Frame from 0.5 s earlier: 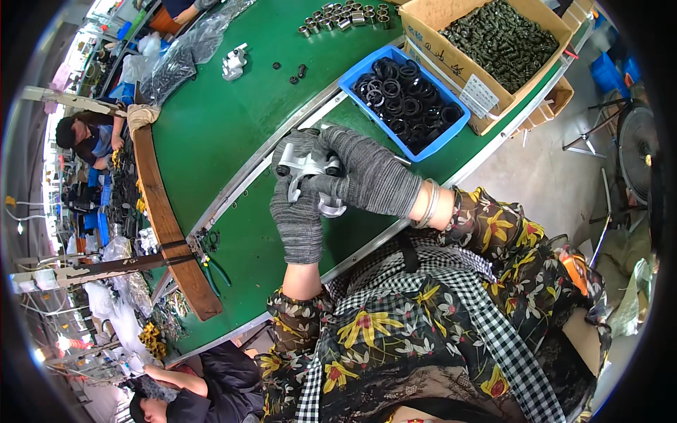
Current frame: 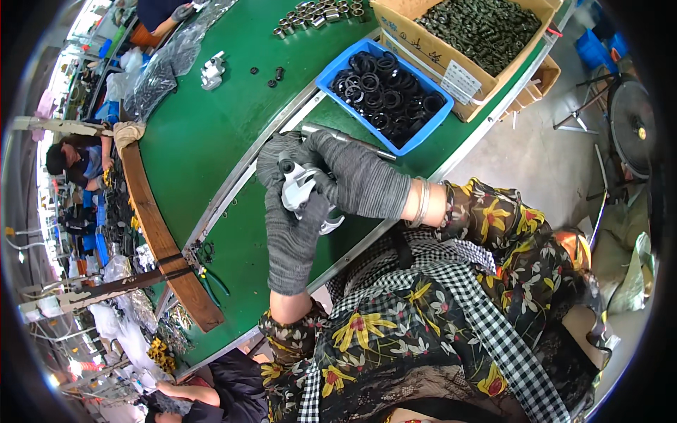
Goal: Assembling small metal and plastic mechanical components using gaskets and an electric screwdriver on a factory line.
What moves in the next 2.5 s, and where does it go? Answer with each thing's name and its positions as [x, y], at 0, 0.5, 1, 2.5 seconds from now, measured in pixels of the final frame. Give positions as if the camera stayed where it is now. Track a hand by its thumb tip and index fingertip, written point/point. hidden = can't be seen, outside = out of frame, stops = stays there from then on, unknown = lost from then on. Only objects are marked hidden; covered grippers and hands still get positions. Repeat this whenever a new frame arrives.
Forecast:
silver metal caliper housing: [304, 190] [314, 208] [294, 206] [277, 168]
left hand: [317, 198]/[291, 175] [301, 205]/[317, 188] [265, 200]/[294, 183] [300, 172]/[282, 164]
right hand: [311, 179]/[309, 155] [333, 181]/[317, 149] [413, 110]/[413, 107] [307, 191]/[309, 176]

